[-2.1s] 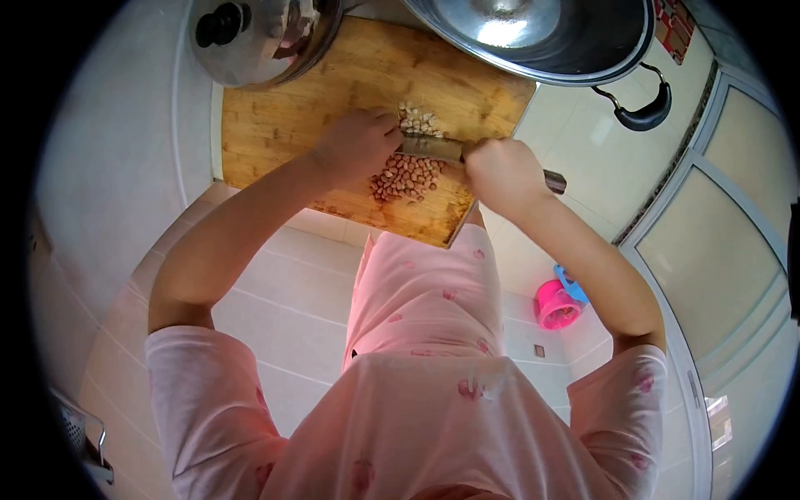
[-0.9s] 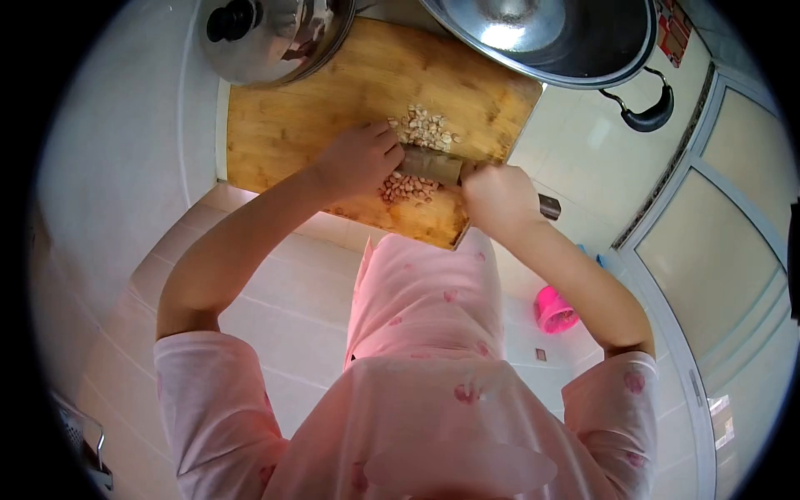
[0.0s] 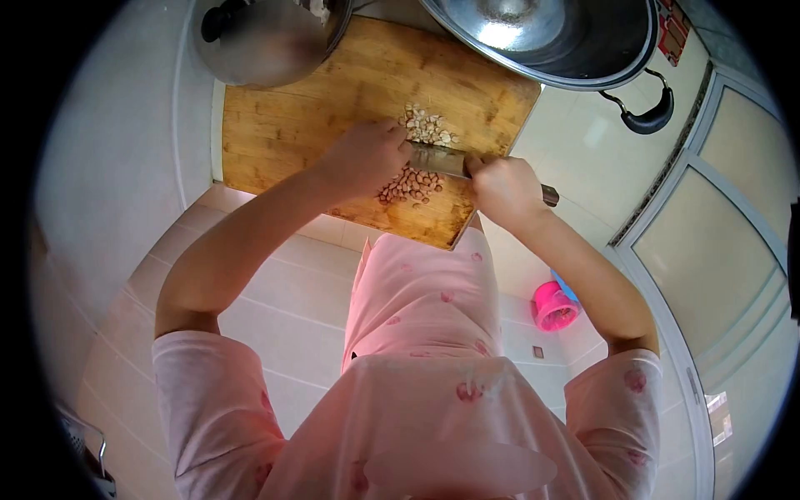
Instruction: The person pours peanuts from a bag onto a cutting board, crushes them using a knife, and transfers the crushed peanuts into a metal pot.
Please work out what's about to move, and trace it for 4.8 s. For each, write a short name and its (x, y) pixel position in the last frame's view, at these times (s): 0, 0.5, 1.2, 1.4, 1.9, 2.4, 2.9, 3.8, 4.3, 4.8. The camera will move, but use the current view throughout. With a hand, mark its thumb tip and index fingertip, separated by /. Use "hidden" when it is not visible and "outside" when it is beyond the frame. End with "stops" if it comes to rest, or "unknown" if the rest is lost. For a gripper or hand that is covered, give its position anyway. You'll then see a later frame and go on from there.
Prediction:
cleaver with dark handle: (444, 161) (445, 157) (448, 182) (442, 179) (442, 171) (439, 168) (445, 163) (431, 223) (427, 213) (424, 209)
left hand: (389, 163)/(392, 156) (389, 158)/(388, 155) (394, 187)/(393, 181) (389, 179)/(392, 170) (388, 172)/(390, 167) (384, 168)/(391, 158) (388, 163)/(393, 157) (375, 228)/(379, 220) (381, 212)/(382, 206) (377, 206)/(376, 201)
right hand: (478, 187)/(480, 174) (479, 181)/(483, 173) (476, 202)/(469, 177) (473, 202)/(473, 187) (474, 197)/(477, 185) (476, 198)/(475, 189) (479, 183)/(485, 180) (464, 238)/(455, 211) (457, 233)/(454, 215) (460, 234)/(462, 234)

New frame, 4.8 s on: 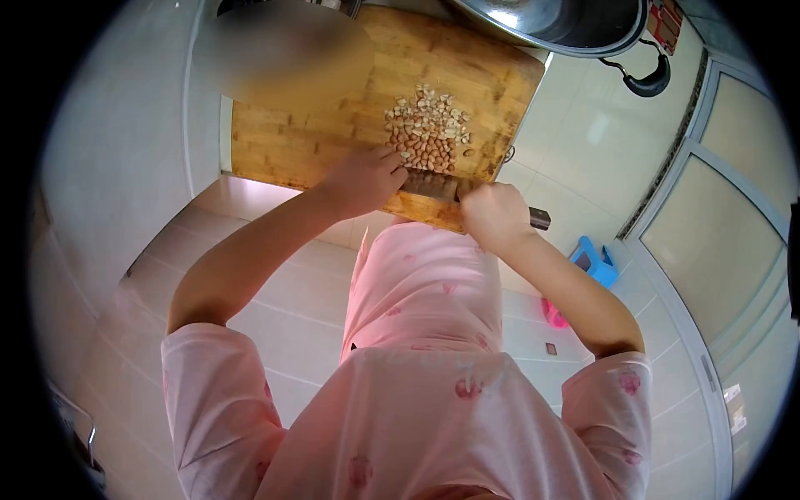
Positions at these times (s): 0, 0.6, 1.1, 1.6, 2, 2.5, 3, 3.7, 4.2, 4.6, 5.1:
cleaver with dark handle: (438, 186) (437, 183) (437, 181) (444, 181) (435, 178) (446, 178) (440, 173) (455, 174) (439, 166) (453, 172) (437, 165)
left hand: (389, 184)/(389, 180) (389, 182)/(393, 173) (388, 179)/(392, 172) (397, 182)/(398, 174) (388, 176)/(390, 168) (400, 180)/(400, 174) (392, 172)/(396, 164) (406, 173)/(405, 168) (392, 163)/(394, 157) (403, 171)/(403, 166) (390, 163)/(396, 152)
right hand: (474, 212)/(476, 212) (471, 210)/(471, 202) (470, 210)/(475, 206) (474, 201)/(471, 186) (472, 208)/(476, 210) (479, 195)/(478, 184) (475, 202)/(478, 199) (481, 191)/(482, 180) (475, 196)/(478, 199) (481, 190)/(482, 178) (473, 198)/(476, 200)

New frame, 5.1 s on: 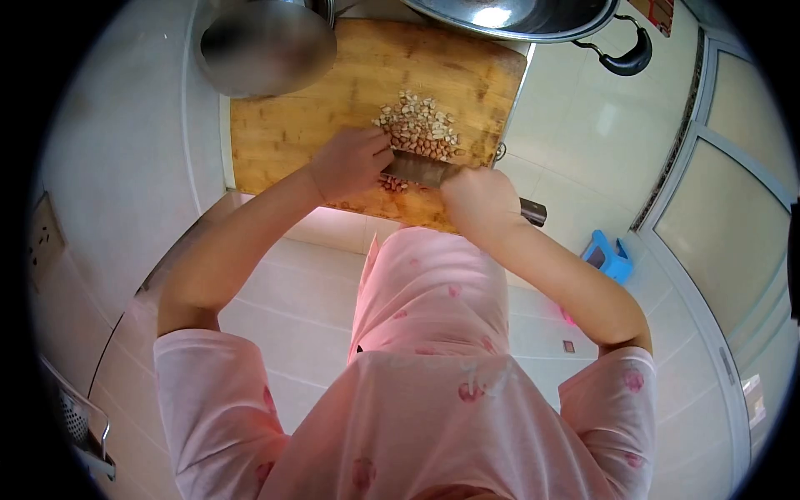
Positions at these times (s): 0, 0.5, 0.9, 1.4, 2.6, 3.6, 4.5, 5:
cleaver with dark handle: (424, 169) (441, 167) (432, 163) (437, 160) (442, 154) (446, 148) (454, 148) (448, 138)
left hand: (378, 171)/(382, 160) (389, 170)/(392, 164) (381, 160)/(385, 154) (388, 158)/(389, 155) (387, 152)/(390, 147) (394, 149)/(394, 145) (408, 121)/(413, 118) (405, 112)/(411, 109)
right hand: (461, 199)/(465, 201) (471, 184)/(467, 167) (466, 188)/(469, 188) (471, 181)/(468, 166) (471, 174)/(470, 159) (478, 170)/(470, 148) (471, 179)/(473, 166) (469, 179)/(473, 178)

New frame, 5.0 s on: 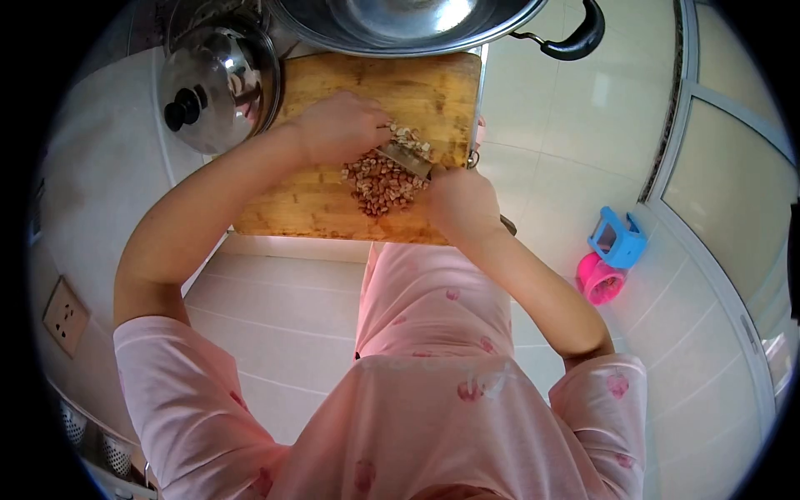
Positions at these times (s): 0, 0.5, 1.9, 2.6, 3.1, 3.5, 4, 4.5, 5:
cleaver with dark handle: (410, 160) (422, 166) (405, 158) (401, 197) (392, 237) (389, 233) (383, 233) (390, 230) (384, 227)
left hand: (363, 143)/(368, 139) (363, 156)/(369, 150) (357, 145)/(360, 137) (349, 207)/(349, 200) (349, 256)/(349, 244) (351, 246)/(349, 240) (345, 241)/(342, 238) stops
right hand: (438, 195)/(442, 194) (440, 192)/(443, 166) (436, 195)/(439, 187) (435, 211)/(431, 189) (432, 240)/(416, 218) (427, 238)/(416, 220) (420, 241)/(419, 228) (424, 239)/(416, 219) (420, 239)/(417, 222)

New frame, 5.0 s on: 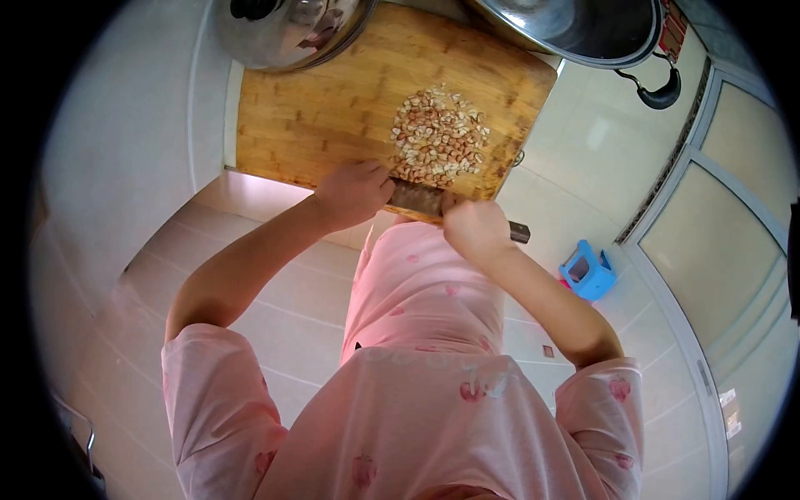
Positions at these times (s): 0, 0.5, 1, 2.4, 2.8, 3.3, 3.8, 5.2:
cleaver with dark handle: (422, 199) (427, 198) (422, 192) (426, 185) (416, 183) (428, 180) (423, 178) (431, 175)
left hand: (378, 198)/(377, 193) (382, 196)/(382, 189) (377, 191)/(378, 185) (381, 184)/(383, 175) (373, 178)/(376, 169) (383, 178)/(381, 173) (376, 172)/(378, 164) (385, 168)/(386, 163)
right hand: (454, 220)/(453, 203) (457, 216)/(453, 195) (453, 212)/(457, 209) (454, 208)/(455, 192) (449, 213)/(453, 212) (457, 203)/(457, 189) (454, 204)/(455, 203) (458, 199)/(459, 188)

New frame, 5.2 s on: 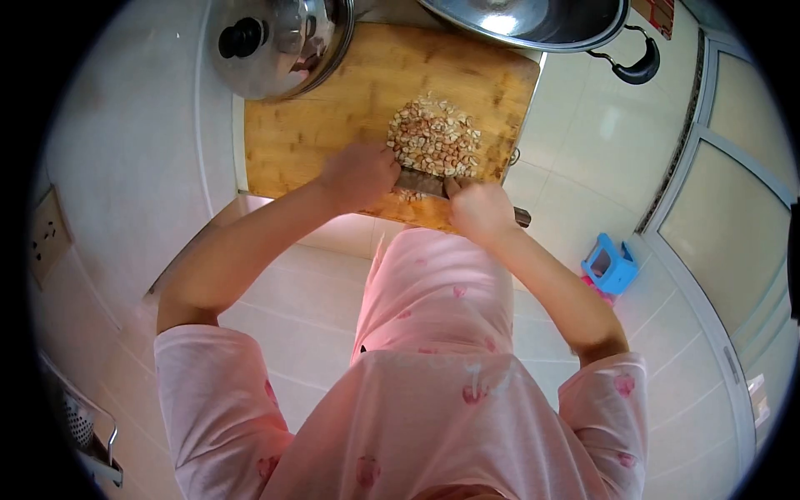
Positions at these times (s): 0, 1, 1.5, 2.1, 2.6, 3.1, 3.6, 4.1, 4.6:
cleaver with dark handle: (426, 182) (420, 172) (434, 173) (427, 166) (429, 164) (423, 160) (432, 161) (427, 160) (414, 154)
left hand: (382, 181)/(383, 176) (376, 176)/(377, 168) (385, 175)/(386, 166) (382, 168)/(382, 163) (384, 171)/(385, 160) (380, 167)/(382, 154) (387, 173)/(391, 146) (377, 169)/(379, 145) (371, 154)/(376, 137)
right hand: (456, 203)/(457, 193) (456, 195)/(460, 195) (461, 189)/(465, 182) (456, 190)/(465, 185) (461, 189)/(464, 182) (456, 187)/(462, 186) (464, 182)/(462, 165) (463, 183)/(463, 169) (454, 184)/(457, 185)

